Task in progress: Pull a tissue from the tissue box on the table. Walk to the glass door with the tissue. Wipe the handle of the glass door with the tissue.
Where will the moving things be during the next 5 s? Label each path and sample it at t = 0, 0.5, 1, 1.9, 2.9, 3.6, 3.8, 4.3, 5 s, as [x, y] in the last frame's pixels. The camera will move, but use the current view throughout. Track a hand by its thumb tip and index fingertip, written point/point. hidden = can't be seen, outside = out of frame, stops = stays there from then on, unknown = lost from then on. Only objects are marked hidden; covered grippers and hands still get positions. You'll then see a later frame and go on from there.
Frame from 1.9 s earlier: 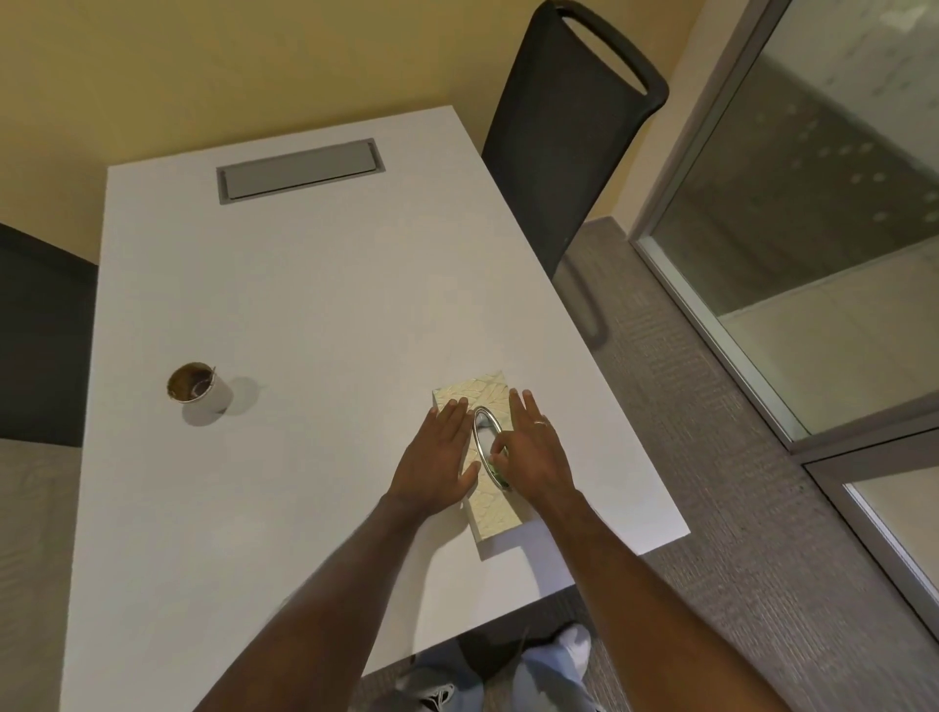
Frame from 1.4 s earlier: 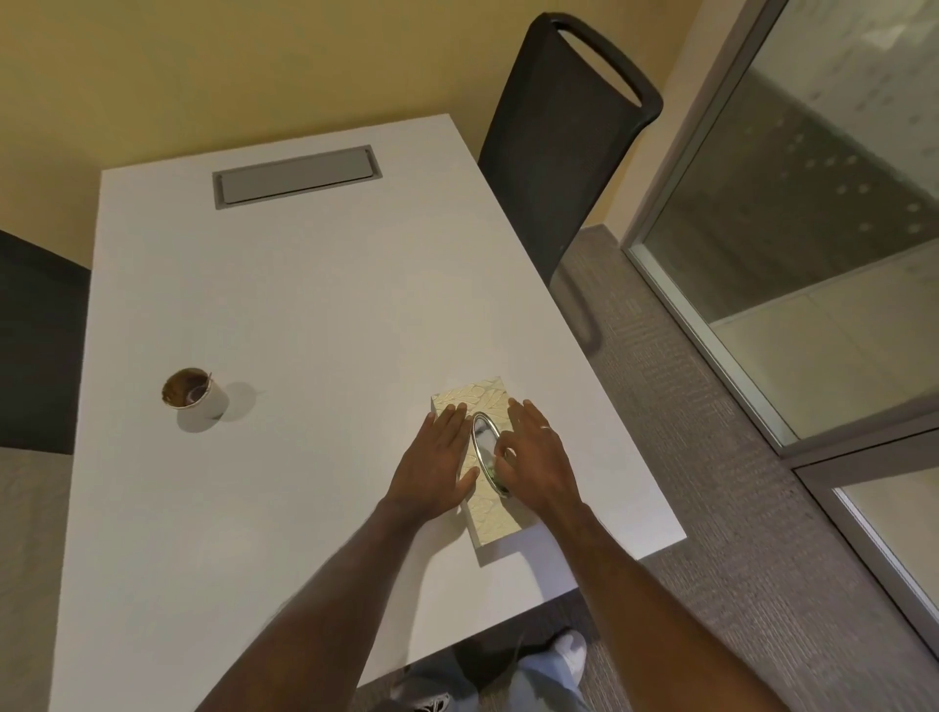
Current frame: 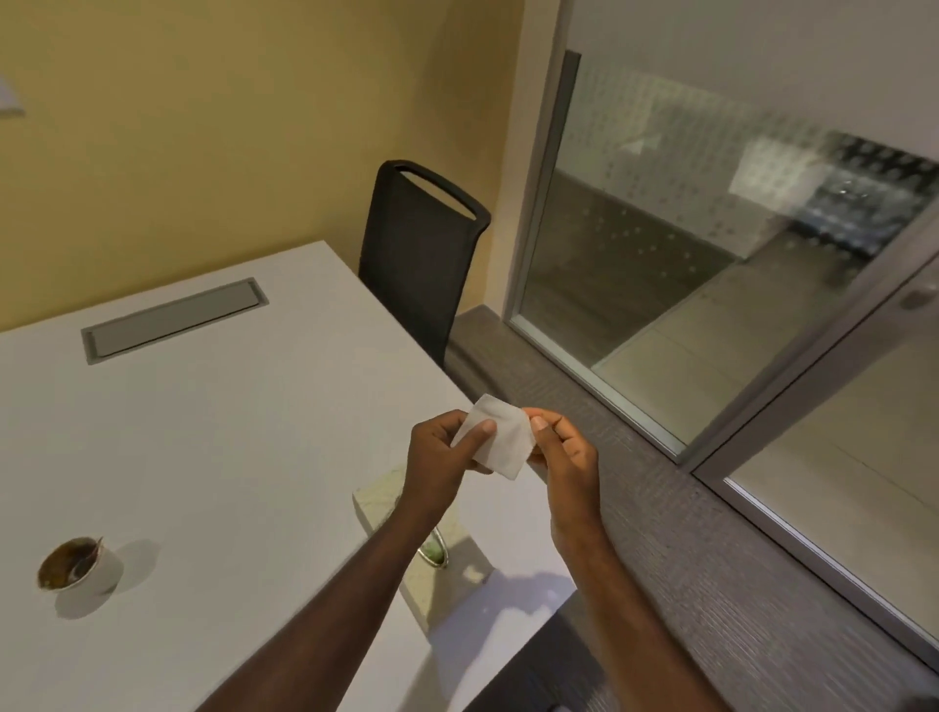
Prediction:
white paper tissue: [499, 435] [668, 447] outside outside outside outside outside outside outside
left hand: [490, 423]/[491, 430] [651, 433]/[652, 428] outside outside outside outside outside [910, 260]/[902, 274] [908, 266]/[910, 278]
right hand: [533, 423]/[518, 417] [706, 450]/[694, 450] outside outside outside outside outside outside outside

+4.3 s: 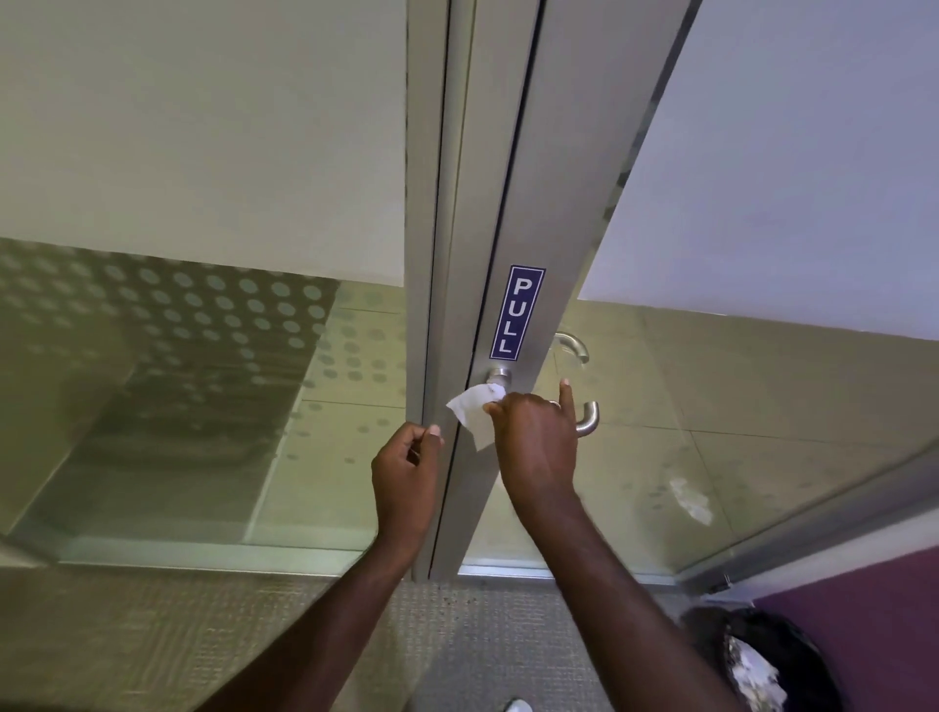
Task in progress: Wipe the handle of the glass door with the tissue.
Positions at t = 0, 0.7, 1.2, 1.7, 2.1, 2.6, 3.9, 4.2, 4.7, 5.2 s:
white paper tissue: [475, 410] [479, 405] [478, 405] [471, 408] [479, 410] [476, 417] [584, 423] [584, 443] [566, 438] [559, 425]
left hand: [432, 428]/[435, 455] [431, 455]/[443, 483] [448, 420]/[453, 439] [448, 472]/[447, 414] [454, 487]/[448, 421] [451, 484]/[447, 417] [524, 439]/[530, 398] [594, 427]/[572, 371] [555, 417]/[562, 375] [548, 396]/[558, 378]
right hand: [502, 411]/[505, 426] [498, 407]/[505, 427] [496, 400]/[508, 422] [488, 399]/[498, 399] [495, 416]/[504, 414] [493, 420]/[507, 424] [602, 419]/[593, 415] [594, 417]/[590, 398] [597, 421]/[595, 401] [593, 435]/[583, 420]

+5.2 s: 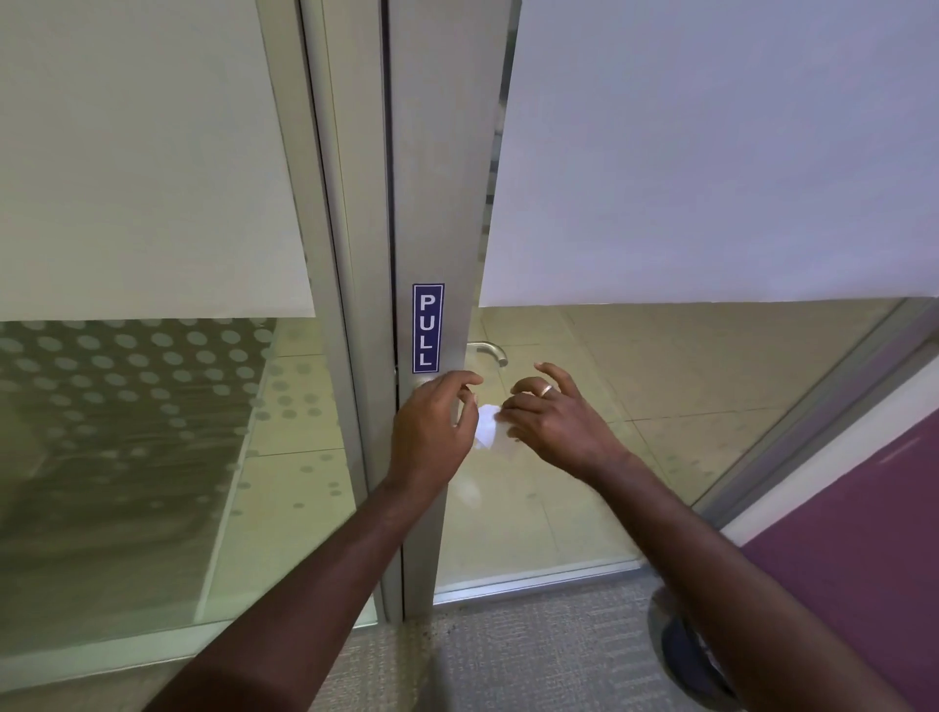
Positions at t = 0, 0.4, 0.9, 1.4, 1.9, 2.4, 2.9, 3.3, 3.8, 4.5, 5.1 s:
white paper tissue: [487, 424] [500, 418] [501, 406] [515, 410] [508, 407] [441, 424] [420, 414] [413, 404] [412, 398] [502, 417] [512, 413]
left hand: [468, 397]/[475, 379] [444, 413]/[453, 407] [440, 408]/[450, 402] [435, 411]/[446, 401] [418, 415]/[426, 408] [393, 407]/[402, 400] [391, 400]/[401, 393] [387, 415]/[397, 408] [387, 430]/[399, 424] [396, 436]/[411, 431] [403, 440]/[406, 416]
right hand: [518, 428]/[507, 416] [540, 409]/[510, 399] [516, 408]/[511, 417] [508, 396]/[502, 399] [511, 402]/[502, 402] [470, 432]/[450, 427] [450, 428]/[443, 443] [425, 412]/[432, 416] [429, 418]/[428, 421] [518, 426]/[511, 400] [512, 428]/[521, 409]

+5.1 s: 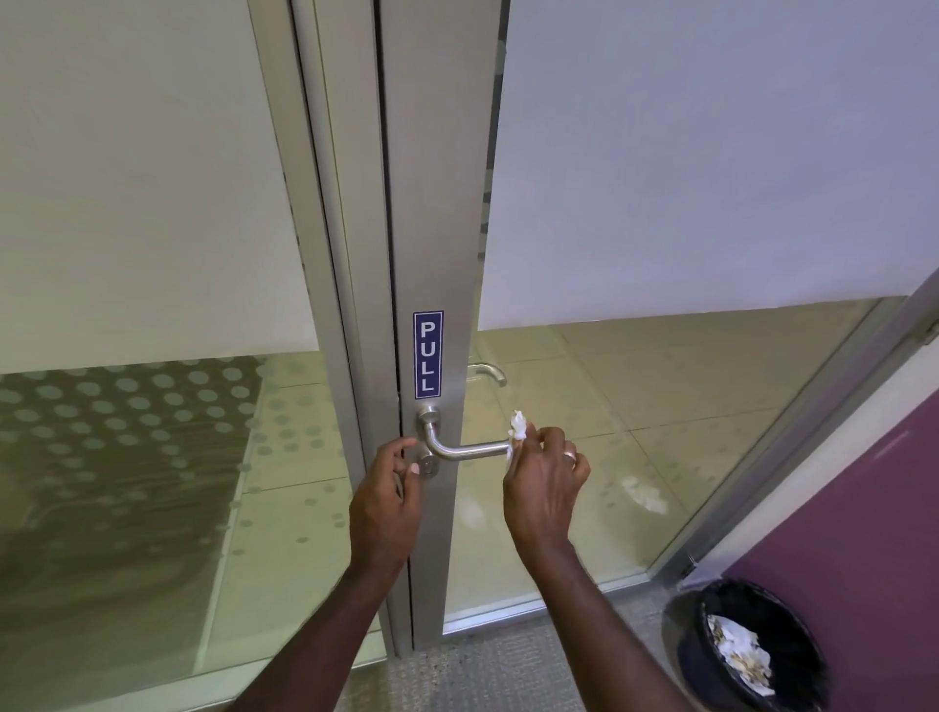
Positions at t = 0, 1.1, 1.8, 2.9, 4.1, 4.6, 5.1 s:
white paper tissue: [516, 432] [524, 422] [512, 420] [427, 437] [435, 440] [461, 452] [506, 443]
left hand: [410, 465]/[412, 441] [409, 485]/[411, 481] [410, 488]/[414, 485] [379, 481]/[381, 478] [380, 490]/[382, 489] [370, 489]/[373, 487] [384, 489]/[386, 489]
right hand: [518, 446]/[525, 427] [521, 410]/[512, 424] [513, 408]/[501, 422] [440, 432]/[449, 452] [450, 466]/[454, 454] [486, 452]/[478, 440] [530, 423]/[514, 425]

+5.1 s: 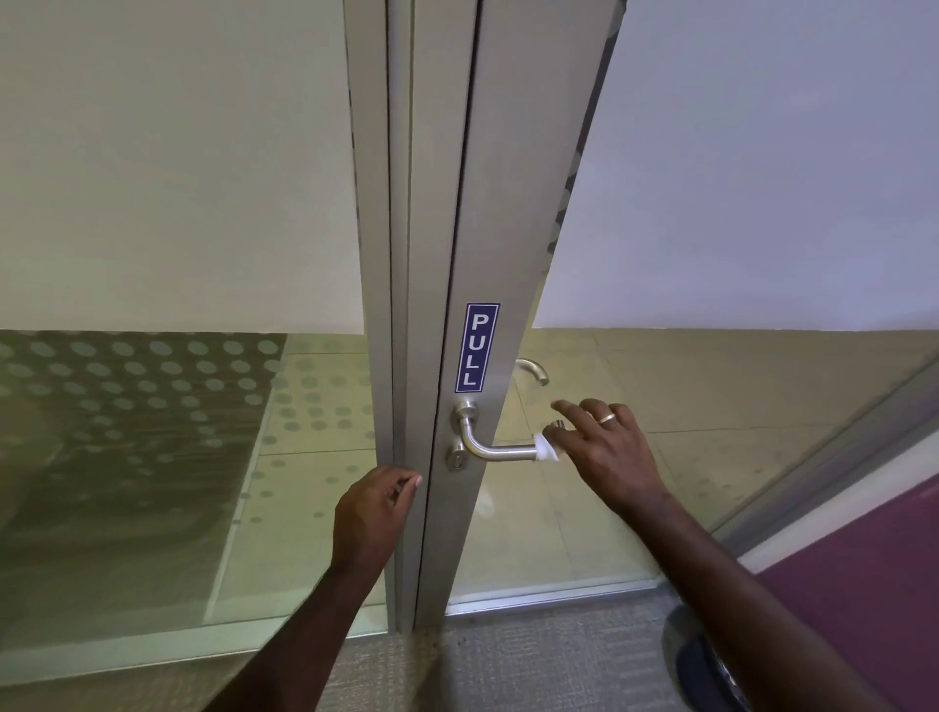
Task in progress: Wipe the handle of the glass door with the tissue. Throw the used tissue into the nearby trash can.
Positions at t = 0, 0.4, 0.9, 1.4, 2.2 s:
white paper tissue: [546, 448] [554, 436] [547, 444] [583, 498] outside
left hand: [414, 482]/[416, 482] [440, 488]/[441, 489] [441, 491]/[444, 492] [462, 515]/[465, 516] [836, 570]/[828, 572]
right hand: [573, 429]/[556, 430] [575, 428]/[562, 425] [537, 451]/[523, 440] [553, 504]/[549, 489] [923, 622]/[921, 624]

